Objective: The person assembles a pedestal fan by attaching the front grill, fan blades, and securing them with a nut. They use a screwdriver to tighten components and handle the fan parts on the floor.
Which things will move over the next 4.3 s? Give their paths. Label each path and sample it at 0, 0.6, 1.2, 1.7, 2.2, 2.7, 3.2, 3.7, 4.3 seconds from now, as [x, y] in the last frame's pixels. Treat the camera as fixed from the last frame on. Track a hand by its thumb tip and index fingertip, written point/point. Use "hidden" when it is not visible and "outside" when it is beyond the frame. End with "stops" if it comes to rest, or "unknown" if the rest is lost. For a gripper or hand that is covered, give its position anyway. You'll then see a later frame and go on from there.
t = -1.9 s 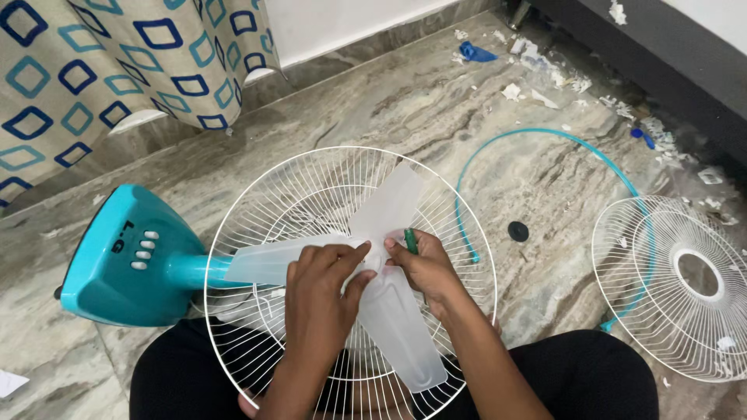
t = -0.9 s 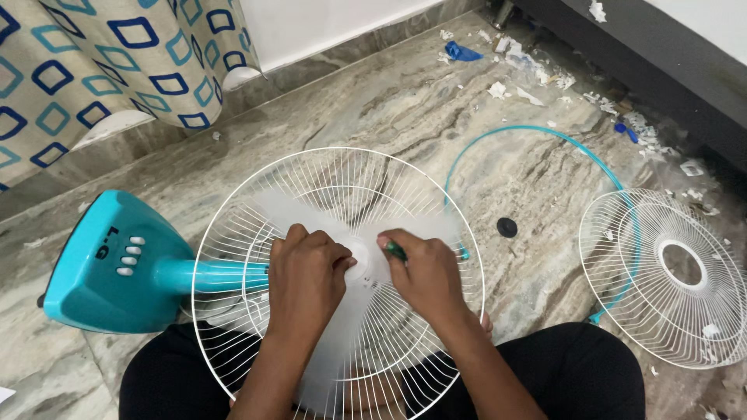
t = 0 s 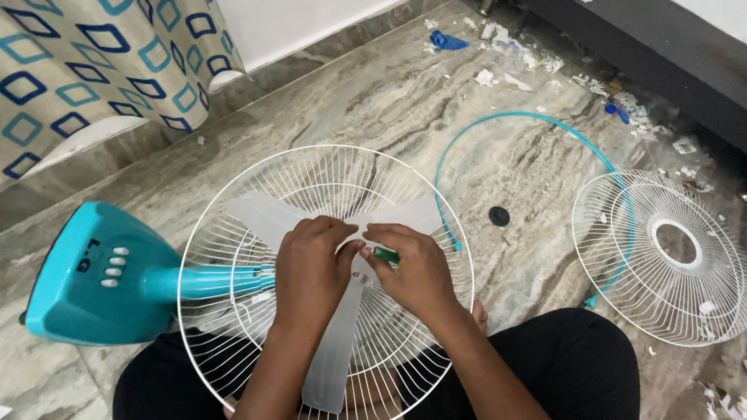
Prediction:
translucent white three-blade propeller: [353, 252] [334, 252] [334, 252] [334, 252] [334, 252] [334, 252] [334, 252] [334, 252] [338, 259]
round black blade nut: [498, 216] [498, 216] [498, 216] [501, 211] [493, 183] [441, 193] [359, 225] [341, 243] [341, 248]
green-handled screwdriver: [385, 254] [526, 196] [534, 202] [509, 202] [520, 186] [483, 200] [404, 234] [369, 243] [364, 246]
left hand: [357, 242]/[355, 231] [493, 203]/[486, 189] [512, 210]/[503, 198] [500, 209]/[500, 199] [500, 176]/[502, 157] [443, 199]/[438, 170] [351, 229]/[351, 211] [323, 239]/[324, 229] [340, 267]/[331, 242]
right hand: [366, 251]/[366, 233] [494, 194]/[493, 186] [515, 208]/[518, 204] [499, 213]/[506, 210] [494, 190]/[502, 181] [447, 207]/[454, 182] [370, 239]/[371, 216] [344, 247]/[341, 232] [347, 246]/[338, 237]

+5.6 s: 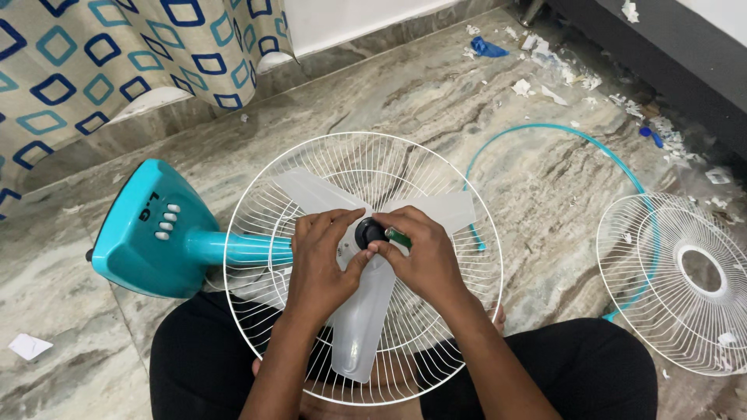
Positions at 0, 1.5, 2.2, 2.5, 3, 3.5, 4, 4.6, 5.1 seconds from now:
left hand: [372, 254]/[362, 212] [380, 262]/[368, 224] [377, 260]/[370, 222] [376, 262]/[369, 224] [376, 260]/[369, 221] [377, 260]/[368, 223] [377, 258]/[366, 219] [377, 259]/[366, 219] [381, 267]/[369, 222]
right hand: [372, 246]/[375, 220] [377, 247]/[381, 229] [376, 251]/[382, 226] [376, 245]/[376, 229] [375, 242]/[375, 226] [379, 245]/[377, 222] [375, 249]/[378, 221] [368, 248]/[388, 232] [389, 242]/[380, 222]

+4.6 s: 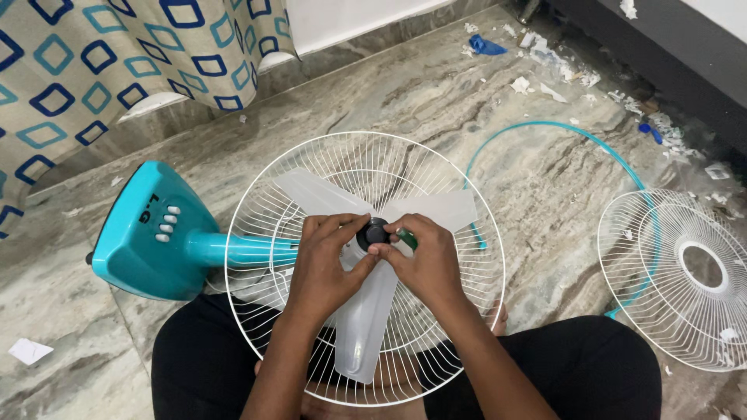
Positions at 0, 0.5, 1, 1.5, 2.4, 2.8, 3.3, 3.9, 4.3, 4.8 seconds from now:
green-handled screwdriver: [407, 238] [407, 239] [414, 239] [414, 241] [407, 239] [399, 240] [407, 244] [417, 243] [424, 236] [426, 239]
left hand: [378, 258]/[367, 218] [383, 266]/[370, 221] [367, 260]/[373, 222] [379, 253]/[366, 227] [387, 275]/[371, 228] [381, 265]/[371, 221] [386, 269]/[372, 224] [391, 273]/[372, 226] stops
right hand: [369, 248]/[389, 231] [390, 241]/[381, 221] [384, 246]/[386, 220] [386, 245]/[383, 224] [366, 252]/[378, 226] [364, 253]/[380, 225] [375, 249]/[389, 208] [397, 234]/[392, 212] [405, 219]/[397, 206] [409, 224]/[399, 212]

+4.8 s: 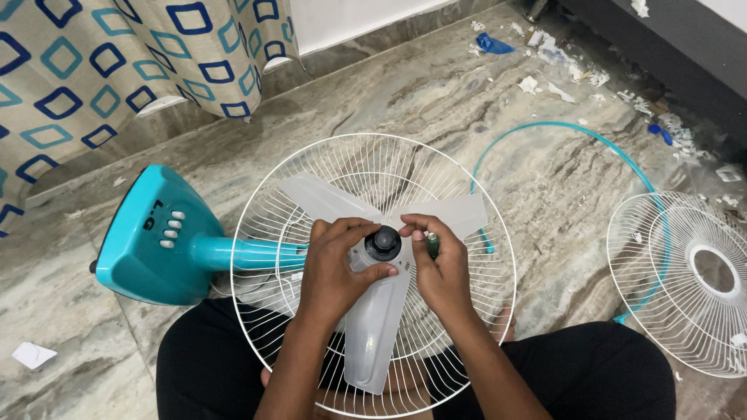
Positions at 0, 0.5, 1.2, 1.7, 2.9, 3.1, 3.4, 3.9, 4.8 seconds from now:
left hand: [396, 279]/[378, 228] [395, 281]/[378, 231] [395, 280]/[379, 229] [396, 281]/[379, 230] [396, 282]/[378, 230] [395, 281]/[379, 231] [395, 281]/[379, 231] [395, 281]/[379, 232] [396, 278]/[370, 248]

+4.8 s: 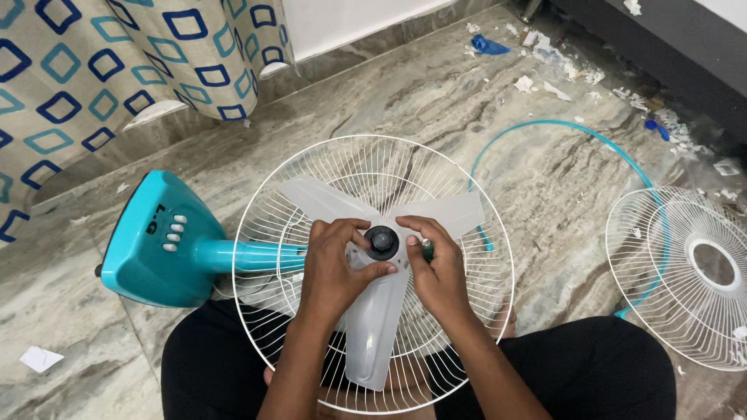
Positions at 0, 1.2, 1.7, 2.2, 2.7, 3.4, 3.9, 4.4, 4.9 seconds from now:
green-handled screwdriver: [427, 250] [408, 242] [396, 242] [394, 246] [396, 244] [392, 245] [395, 255] [387, 255] [385, 255]
left hand: [394, 275]/[367, 246] [388, 276]/[373, 222] [390, 280]/[375, 230] [381, 278]/[373, 228] [389, 287]/[371, 226] [388, 285]/[376, 234] [381, 278]/[375, 224] [377, 275]/[379, 234] [383, 283]/[382, 240]
right hand: [409, 237]/[399, 222] [367, 260]/[392, 233] [374, 258]/[382, 236] [367, 254]/[389, 233] [371, 261]/[384, 233] [368, 258]/[383, 238] [371, 256]/[388, 228] [366, 251]/[388, 231] [375, 253]/[384, 237]

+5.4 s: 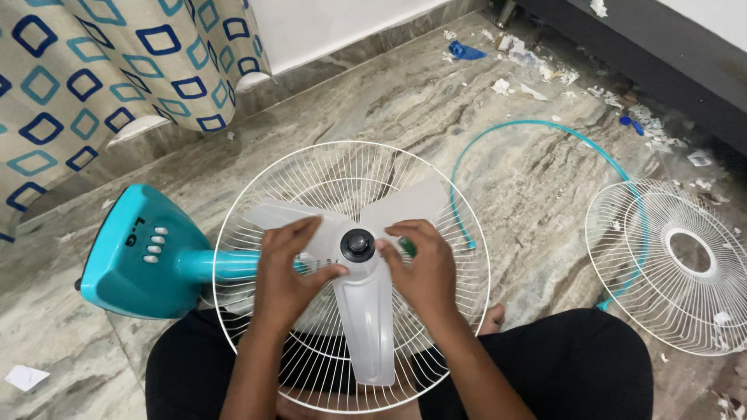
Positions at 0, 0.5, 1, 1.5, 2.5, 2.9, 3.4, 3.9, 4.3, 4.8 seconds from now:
teal fan body with white rear grill: [243, 265] [243, 265] [243, 265] [254, 264] [255, 213] [252, 197] stops
translucent white three-blade propeller: [357, 249] [357, 249] [357, 249] [356, 241] [347, 176] [339, 161] [336, 154] stops
round black blade nut: [357, 245] [357, 245] [357, 245] [356, 236] [346, 171] [339, 156] [335, 148] stops
green-handled screwdriver: [407, 246] [441, 237] [448, 253] [509, 274] [466, 207] [454, 230] [440, 257] [428, 281] [436, 265] [408, 263]
left hand: [346, 277]/[318, 221] [284, 257]/[265, 230] [250, 269]/[213, 237] [245, 273]/[220, 262] [235, 217]/[238, 211] [235, 194]/[238, 194] [232, 247]/[259, 233] [252, 259]/[276, 248] [260, 261]/[283, 250] [327, 275]/[330, 267]
right hand: [376, 243]/[388, 233] [426, 223]/[422, 218] [430, 236]/[435, 226] [492, 254]/[513, 237] [450, 203]/[457, 188] [450, 176]/[448, 173] [443, 279]/[446, 270] [436, 324]/[438, 312] [423, 293]/[425, 282] [402, 300]/[400, 289]

